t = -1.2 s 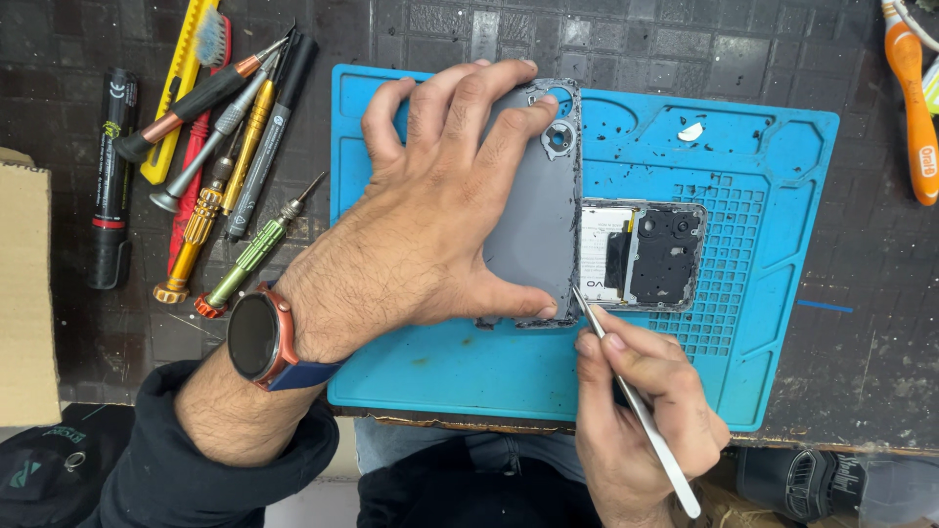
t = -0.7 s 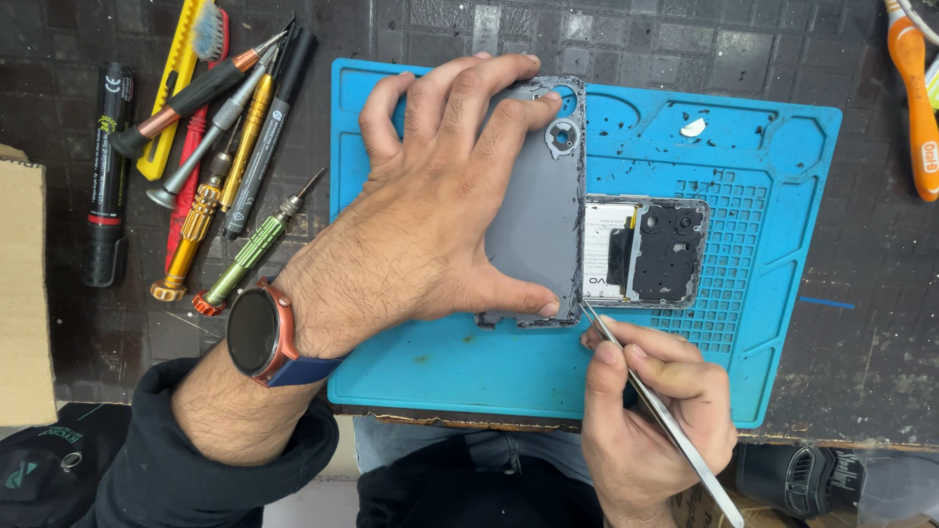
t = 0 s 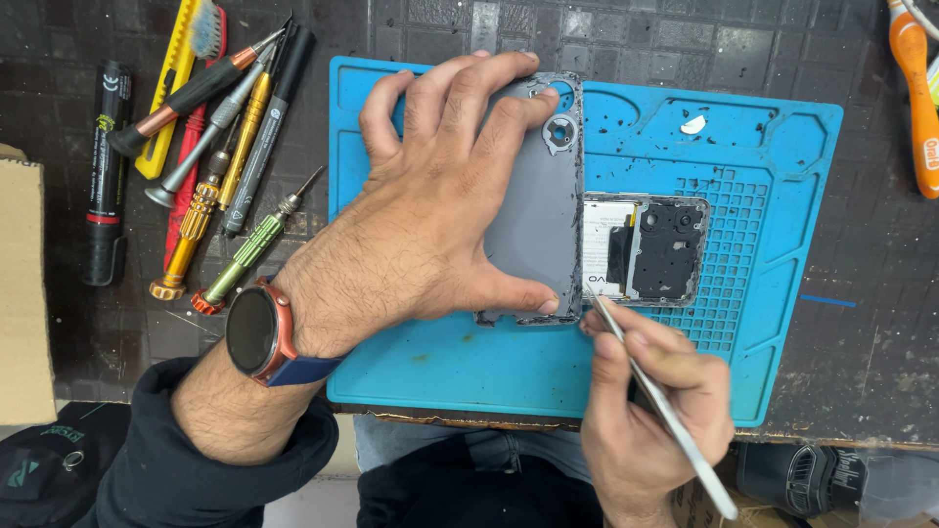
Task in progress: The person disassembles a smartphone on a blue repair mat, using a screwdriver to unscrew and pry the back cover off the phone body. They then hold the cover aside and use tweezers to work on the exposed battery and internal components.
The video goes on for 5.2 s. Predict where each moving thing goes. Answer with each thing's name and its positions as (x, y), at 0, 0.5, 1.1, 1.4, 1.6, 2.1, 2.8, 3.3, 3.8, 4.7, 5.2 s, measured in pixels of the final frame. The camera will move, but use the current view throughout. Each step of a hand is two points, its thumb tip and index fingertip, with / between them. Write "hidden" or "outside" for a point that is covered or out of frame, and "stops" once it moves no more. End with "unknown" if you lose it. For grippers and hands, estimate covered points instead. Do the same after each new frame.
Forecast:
silver metal tweezers: (660, 403) (685, 386) (689, 388) (702, 374) (716, 357) (713, 367) (708, 371) (733, 376) (772, 369) (771, 173) (749, 162)
left hand: (539, 313)/(542, 101) (536, 313)/(545, 100) (538, 312)/(544, 98) (539, 311)/(546, 99) (538, 312)/(546, 97) (538, 311)/(547, 98) (537, 311)/(547, 98) (538, 318)/(558, 98) (546, 317)/(591, 143) (578, 203)/(570, 191) (502, 131)/(454, 36)
right hand: (605, 331)/(639, 349) (613, 330)/(649, 329) (618, 327)/(649, 330) (632, 322)/(651, 327) (660, 319)/(666, 325) (638, 320)/(663, 321) (639, 319)/(659, 333) (690, 330)/(707, 346) (725, 329)/(731, 345) (703, 166)/(722, 172) (661, 186)/(671, 169)

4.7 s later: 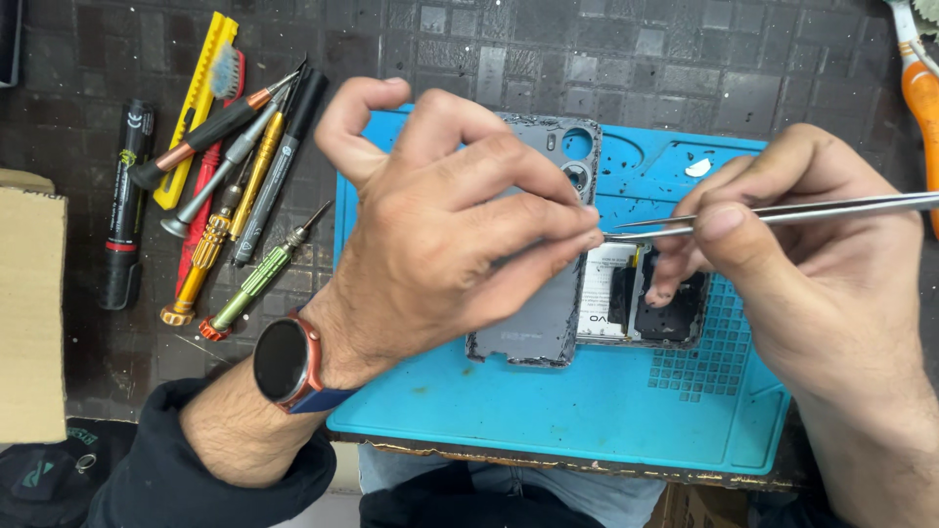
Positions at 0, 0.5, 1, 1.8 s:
silver metal tweezers: (778, 216) (758, 200) (753, 212) (753, 220)
left hand: (580, 239)/(572, 229) (507, 167)/(460, 78) (565, 299)/(579, 227) (574, 307)/(573, 240)
right hand: (708, 206)/(728, 212) (668, 220)/(679, 204) (656, 232)/(659, 233) (646, 246)/(638, 265)

